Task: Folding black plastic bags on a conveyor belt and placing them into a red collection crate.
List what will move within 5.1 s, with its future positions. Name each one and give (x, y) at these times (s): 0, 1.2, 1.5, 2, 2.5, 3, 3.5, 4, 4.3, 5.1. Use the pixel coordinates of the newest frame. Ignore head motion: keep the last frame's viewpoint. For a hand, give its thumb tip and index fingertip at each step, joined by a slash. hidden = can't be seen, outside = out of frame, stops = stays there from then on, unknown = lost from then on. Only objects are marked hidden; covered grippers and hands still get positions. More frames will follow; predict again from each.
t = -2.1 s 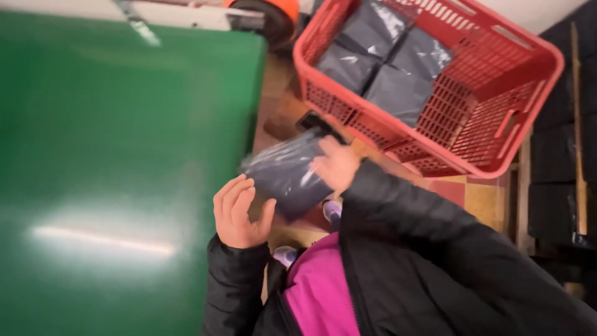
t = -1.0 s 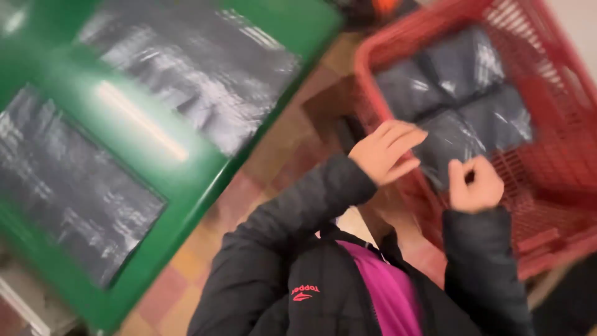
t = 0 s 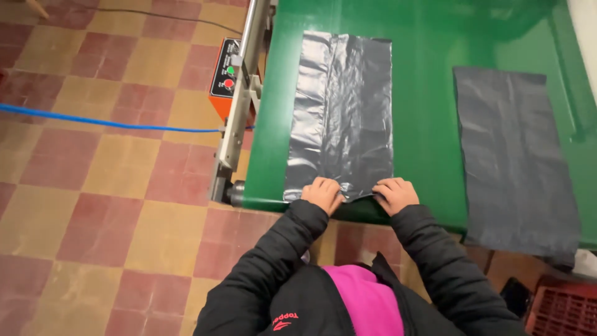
black plastic bag: (340, 117) (355, 124) (358, 112) (348, 134) (359, 147) (369, 153) (379, 148) stops
black plastic bag: (515, 161) (515, 161) (515, 161) (515, 161) (515, 161) (515, 161) (509, 159) (501, 154) (482, 147) (490, 146)
left hand: (341, 197)/(337, 186) (317, 83)/(310, 81) (343, 95)/(336, 88) (295, 124)/(301, 122) (333, 176)/(331, 175) (352, 137)/(339, 139) (459, 222)/(486, 209) (507, 169)/(507, 165) (464, 100)/(456, 96) (438, 109)/(452, 124)
right hand: (375, 199)/(374, 186) (389, 87)/(394, 76) (387, 85)/(388, 79) (386, 155)/(382, 148) (339, 187)/(335, 172) (377, 171)/(373, 170) (468, 248)/(469, 231) (568, 221)/(576, 216) (543, 130)/(551, 122) (547, 137)/(551, 131)

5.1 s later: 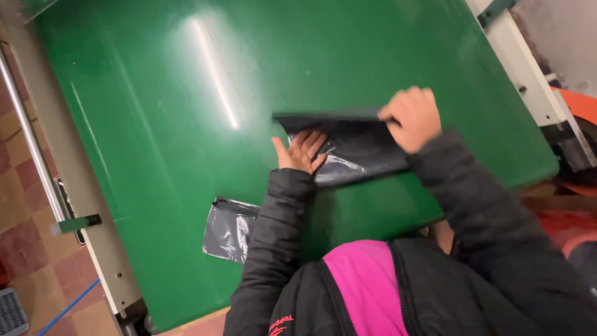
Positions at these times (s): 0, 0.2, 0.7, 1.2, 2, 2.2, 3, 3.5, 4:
black plastic bag: (230, 231) (230, 231) (230, 231) (230, 231) (248, 235) (247, 234) (420, 333) outside hidden
black plastic bag: (345, 147) (355, 144) (366, 148) (390, 158) (261, 220) (259, 221) (427, 335) outside outside
left hand: (274, 136)/(307, 129) (278, 147)/(298, 140) (338, 201)/(340, 195) (370, 151)/(355, 147) (229, 227)/(214, 224) (235, 223)/(214, 215) outside outside (372, 312)/(367, 310)
right hand: (387, 119)/(383, 116) (403, 162)/(395, 158) (348, 207)/(339, 185) (409, 173)/(397, 168) (268, 232)/(270, 211) (264, 230)/(273, 212) outside outside (539, 315)/(563, 309)

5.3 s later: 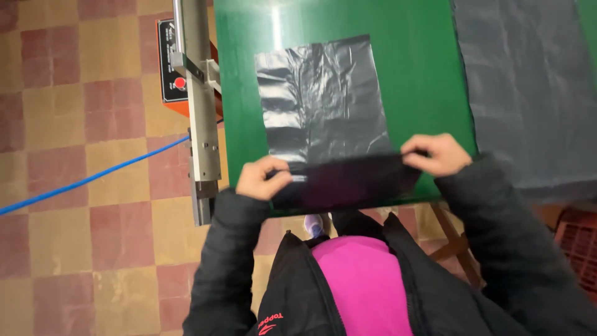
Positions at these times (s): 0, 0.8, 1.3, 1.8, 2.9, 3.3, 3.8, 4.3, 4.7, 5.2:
black plastic bag: (326, 126) (327, 91) (317, 116) (315, 125) (374, 143) (366, 118) stops
black plastic bag: (532, 93) (532, 93) (532, 93) (532, 93) (532, 93) (561, 93) (550, 81) (513, 76) (540, 75) (577, 81)
left hand: (288, 173)/(285, 166) (280, 86)/(270, 80) (237, 109)/(271, 103) (280, 169)/(280, 166) (429, 171)/(422, 141) (505, 184)/(526, 177) (490, 61)/(484, 54) (461, 41)/(445, 34) (445, 69)/(461, 80) (475, 131)/(483, 102)
right hand: (406, 158)/(404, 152) (345, 51)/(348, 40) (365, 130)/(362, 126) (333, 164)/(320, 144) (476, 242)/(468, 225) (514, 215)/(523, 194) (584, 93)/outside (521, 45)/(533, 25) (561, 57)/(567, 46) (550, 129)/(550, 119)

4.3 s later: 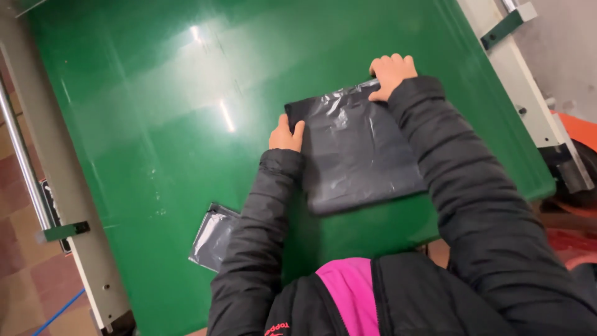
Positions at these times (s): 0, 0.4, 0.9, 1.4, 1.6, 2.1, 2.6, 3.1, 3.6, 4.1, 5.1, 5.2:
black plastic bag: (215, 238) (215, 238) (215, 238) (215, 238) (215, 238) (215, 238) (215, 238) (240, 233) (255, 247) outside hidden hidden
black plastic bag: (356, 149) (358, 161) (367, 171) (390, 186) (392, 178) (416, 180) (255, 237) (259, 215) (274, 229) (375, 315) outside outside
left hand: (304, 122)/(291, 116) (298, 154)/(325, 149) (331, 218)/(323, 196) (367, 198)/(368, 203) (365, 154)/(361, 167) (398, 169)/(383, 160) (218, 241)/(209, 232) (225, 209)/(210, 206) (255, 216)/(237, 208) outside (327, 313)/(320, 310) (322, 315)/(310, 315)
right hand: (371, 99)/(375, 78) (388, 125)/(386, 118) (407, 193)/(400, 186) (370, 238)/(359, 227) (402, 204)/(397, 199) (422, 198)/(415, 184) (275, 247)/(273, 224) (264, 227)/(270, 212) (272, 242)/(287, 218) outside outside outside

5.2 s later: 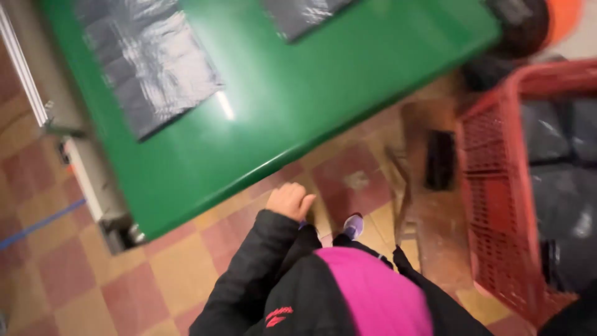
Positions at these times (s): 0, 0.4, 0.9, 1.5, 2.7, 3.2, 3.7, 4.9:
black plastic bag: (149, 56) (149, 56) (139, 156) (180, 123) (135, 153) (156, 156) (216, 138) (216, 122)
black plastic bag: (303, 14) (303, 14) (303, 14) (303, 14) (303, 14) (303, 14) (303, 14) (317, 14)
left hand: (310, 198)/(299, 199) (225, 209)/(205, 189) (174, 227)/(172, 221) (143, 121)/(138, 124) (157, 185)/(136, 173) (199, 191)/(198, 188) (213, 134)/(209, 138) (257, 20)/(255, 22)
right hand: (462, 170)/(480, 151) (257, 209)/(238, 184) (261, 174)/(257, 169) (194, 71)/(194, 65) (222, 151)/(213, 149) (209, 194)/(189, 184) (259, 148)/(254, 148) outside

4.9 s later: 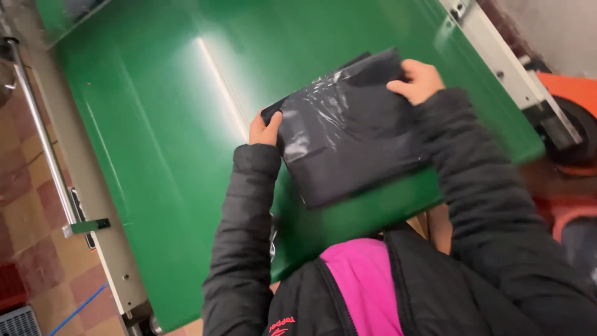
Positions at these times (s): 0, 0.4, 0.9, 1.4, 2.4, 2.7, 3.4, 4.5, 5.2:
black plastic bag: (272, 238) (272, 238) (272, 238) (272, 238) (272, 238) (272, 238) (260, 245) outside hidden
black plastic bag: (347, 131) (350, 133) (342, 149) (351, 154) (404, 157) (376, 183) (263, 240) outside outside
left hand: (282, 118)/(279, 116) (283, 115)/(273, 111) (269, 151)/(302, 144) (329, 203)/(316, 185) (382, 145)/(365, 139) (351, 206)/(336, 197) (250, 231)/(232, 221) (423, 325)/(425, 320) (433, 320)/(437, 316)
right hand: (393, 87)/(396, 75) (354, 76)/(352, 51) (386, 125)/(378, 122) (405, 162)/(394, 156) (417, 172)/(411, 161) (387, 194)/(390, 172) (273, 244)/(286, 225) outside outside

